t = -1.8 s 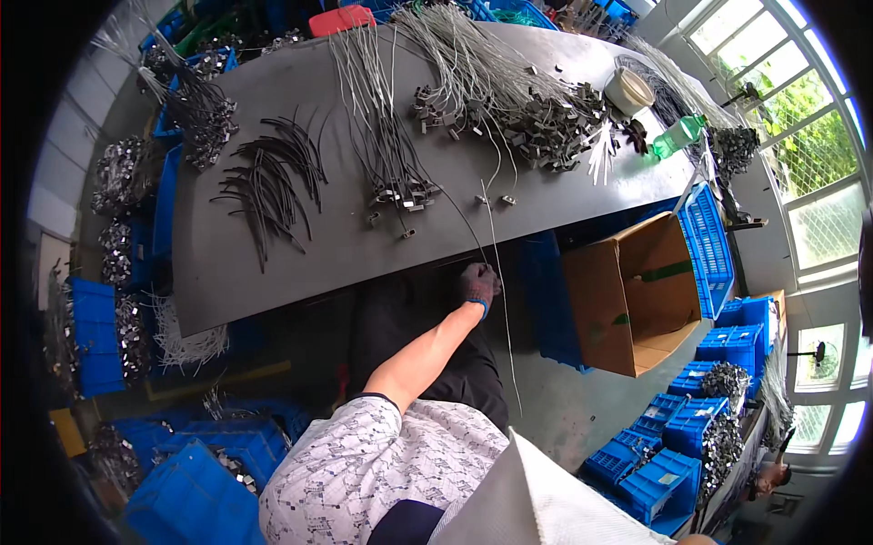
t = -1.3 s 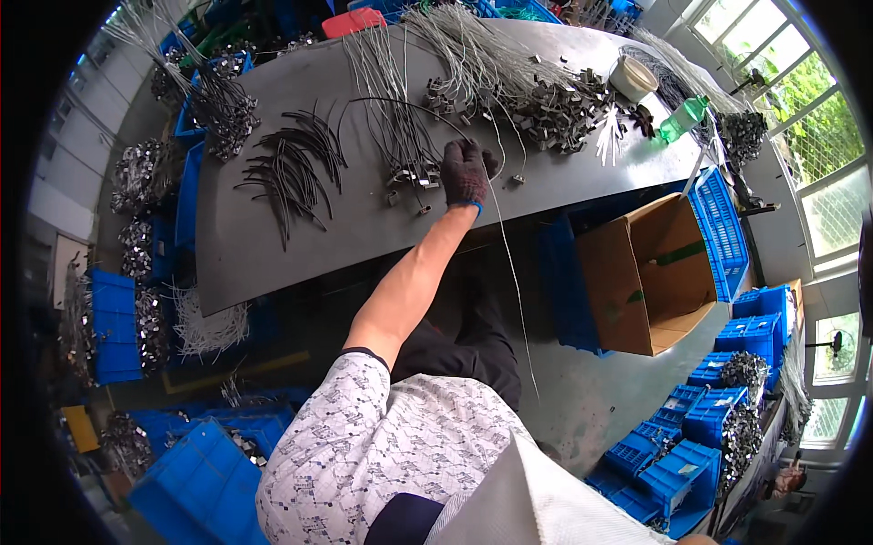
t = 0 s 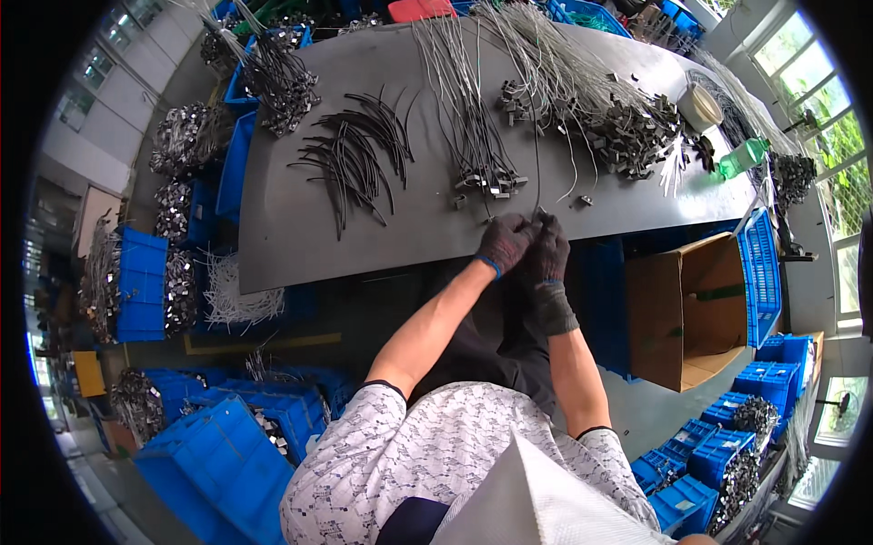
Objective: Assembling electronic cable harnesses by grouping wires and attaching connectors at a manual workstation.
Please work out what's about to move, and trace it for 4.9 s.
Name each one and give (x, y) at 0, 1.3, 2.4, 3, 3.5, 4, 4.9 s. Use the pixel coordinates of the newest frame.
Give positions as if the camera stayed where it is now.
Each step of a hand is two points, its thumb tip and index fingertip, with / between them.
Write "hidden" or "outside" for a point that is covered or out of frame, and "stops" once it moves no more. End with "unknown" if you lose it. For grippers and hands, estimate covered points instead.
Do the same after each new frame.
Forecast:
silver cable with metal end: hidden (574, 277) (554, 196) (492, 109) hidden hidden hidden
thin black sleeve: hidden (534, 196) (548, 182) (503, 146) hidden hidden hidden
silver cable with metal end: hidden hidden hidden hidden (580, 122) (587, 260) (564, 263)
thin black sleeve: hidden hidden hidden hidden (397, 139) (429, 154) (504, 81)
left hand: (533, 227)/(528, 226) (552, 254)/(552, 253) (569, 254)/(568, 254) (501, 194)/(500, 193) (412, 176)/(405, 177) (455, 191)/(456, 192) (551, 143)/(553, 148)
right hand: (550, 220)/(542, 217) (561, 439)/(560, 437) (572, 308)/(574, 300) (533, 181)/(521, 184) (593, 197)/(596, 204) (566, 413)/(564, 419) (558, 452)/(558, 451)

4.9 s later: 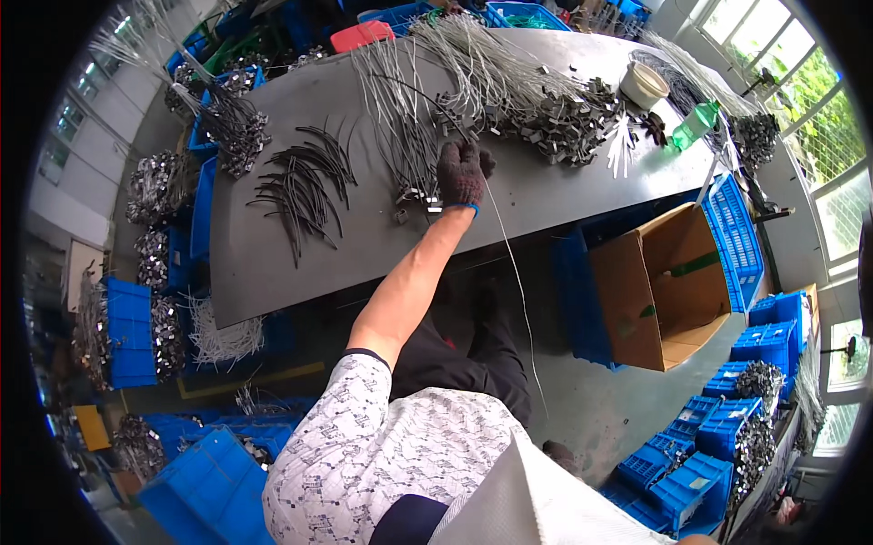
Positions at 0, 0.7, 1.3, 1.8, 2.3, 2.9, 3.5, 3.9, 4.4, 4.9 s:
silver cable with metal end: (513, 259) (464, 159) hidden hidden hidden hidden hidden hidden hidden hidden
thin black sleeve: (420, 93) (475, 191) hidden hidden hidden hidden hidden hidden hidden hidden
silver cable with metal end: hidden hidden hidden (468, 90) (480, 114) (469, 215) (534, 264) (533, 268) (523, 258) (514, 264)
thin black sleeve: hidden hidden hidden hidden hidden (264, 199) (332, 184) (345, 176) (465, 214) (427, 104)
left hand: (474, 143)/(477, 148) (495, 255)/(493, 253) (354, 203)/(342, 202) (343, 219)/(338, 221) (341, 228)/(337, 229) (358, 215)/(355, 219) (358, 213)/(353, 217) (380, 212)/(382, 220) (503, 255)/(503, 257) (472, 146)/(477, 151)
right hand: (547, 450)/(547, 449) (507, 246)/(500, 245) (478, 155)/(487, 149) (470, 159)/(481, 161) (497, 202)/(494, 204) (559, 363)/(561, 356) (553, 423)/(552, 421) (551, 431)/(550, 427) (560, 423)/(557, 418) (554, 460)/(551, 452)

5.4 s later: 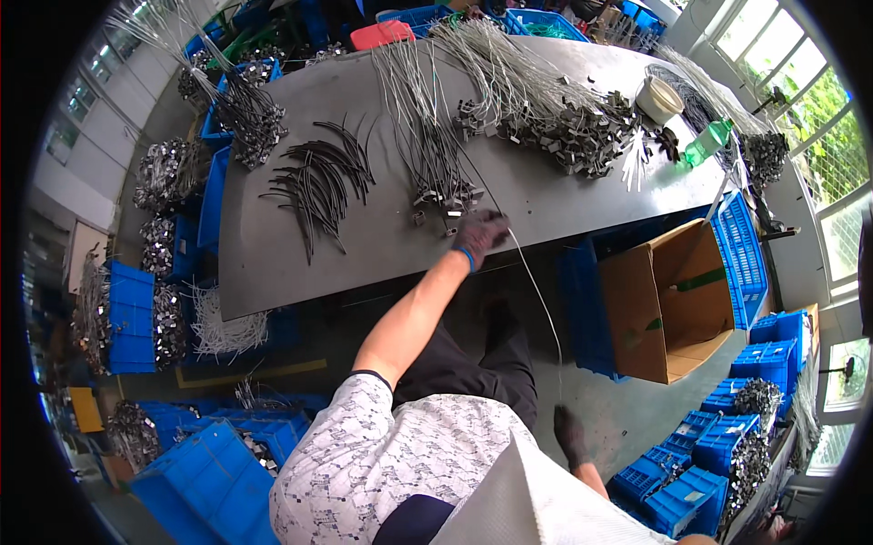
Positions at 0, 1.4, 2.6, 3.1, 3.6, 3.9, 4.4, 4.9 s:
silver cable with metal end: hidden (538, 100) (546, 309) (545, 244) (541, 253) (534, 248) (527, 248) (509, 188)
thin black sleeve: hidden (347, 146) (530, 259) (431, 99) (453, 117) (426, 124) (511, 141) (499, 168)
left hand: (508, 220)/(508, 219) (369, 180)/(364, 187) (553, 286)/(551, 286) (506, 142)/(510, 149) (499, 151)/(501, 157) (485, 150)/(489, 158) (519, 174)/(521, 178) (528, 221)/(527, 221)
right hand: (557, 414)/(558, 410) (574, 158)/(582, 153) (536, 465)/(538, 462) (534, 460)/(536, 457) (533, 462)/(538, 460) (536, 459)/(539, 458) (542, 440)/(541, 438) (530, 320)/(532, 309)

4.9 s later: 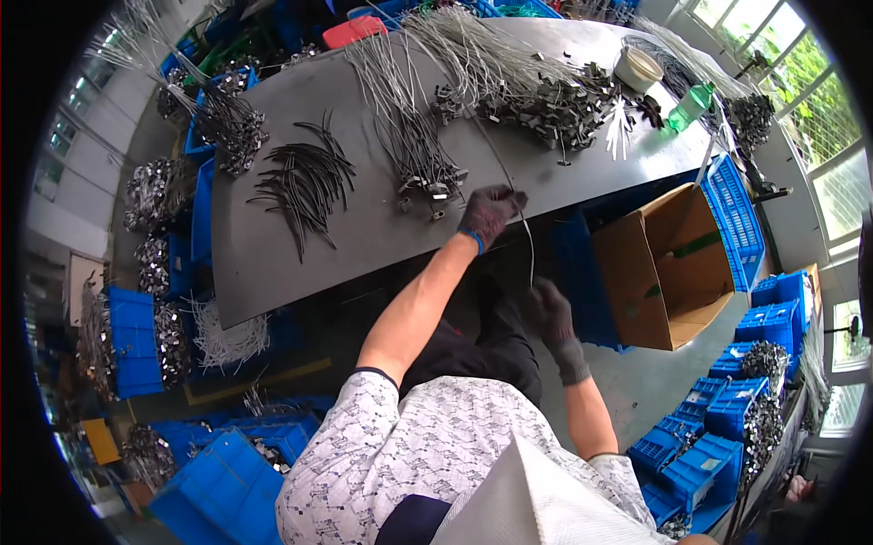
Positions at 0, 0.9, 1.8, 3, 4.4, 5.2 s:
bundle of black-sleeved cables with metal ends: (406, 125) (406, 125) (442, 137) (380, 46) (359, 43) (399, 43)
white tie strip: hidden hidden hidden hidden (570, 198) (453, 43)
left hand: (524, 198)/(522, 198) (436, 179)/(423, 185) (473, 191)/(471, 191) (425, 9)/(416, 1) outside (421, 28)/(444, 19)
right hand: (533, 297)/(534, 286) (496, 167)/(498, 169) (450, 173)/(464, 174) (490, 149)/(507, 124) (575, 221)/(575, 223) (459, 55)/(463, 64)

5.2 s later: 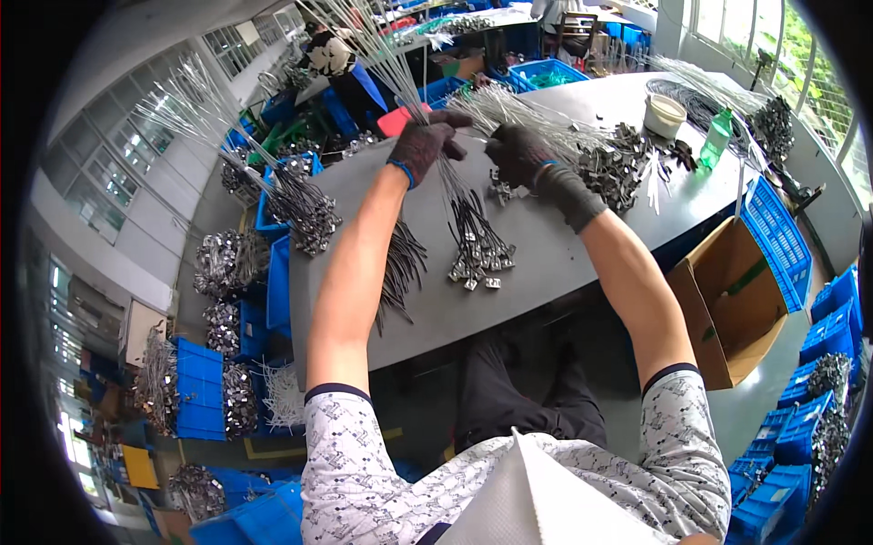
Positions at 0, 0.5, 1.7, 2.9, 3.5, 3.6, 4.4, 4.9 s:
bundle of black-sleeved cables with metal ends: (436, 143) (429, 131) (441, 137) (428, 150) (441, 154) (443, 151) (444, 162) (441, 161)
white tie strip: (480, 138) hidden (465, 148) (434, 158) (424, 152) (447, 151) (452, 169) (437, 162)
left hand: (452, 129)/(469, 118) (439, 146)/(445, 152) (431, 121)/(435, 126) (437, 147)/(439, 138) (394, 140)/(406, 153) (409, 131)/(418, 140) (442, 151)/(445, 147) (437, 158)/(431, 156)
right hand: (487, 148)/(492, 155) (404, 201)/(408, 195) (483, 156)/(476, 151) (448, 164)/(427, 150) (470, 160)/(474, 155) (470, 148)/(473, 143) (456, 156)/(450, 165) (452, 170)/(454, 167)

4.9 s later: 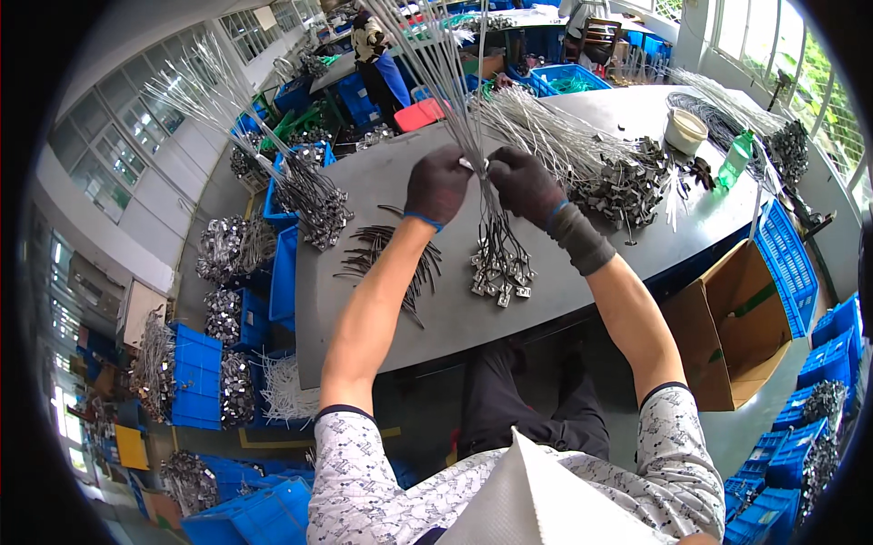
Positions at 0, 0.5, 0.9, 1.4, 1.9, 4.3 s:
bundle of black-sleeved cables with metal ends: (482, 166) (493, 175) (425, 175) (236, 253) (222, 234) (281, 195)
white tie strip: (477, 166) (493, 176) hidden hidden hidden hidden
left hand: (477, 162)/(470, 160) (491, 169)/(490, 167) (408, 115)/(435, 136) (148, 183)/(165, 167) (178, 179)/(200, 183) (430, 304)/(433, 310)
right hand: (494, 177)/(495, 174) (513, 208)/(517, 200) (594, 298)/(594, 288) (567, 322)/(566, 318) (476, 298)/(476, 291) (604, 332)/(606, 332)

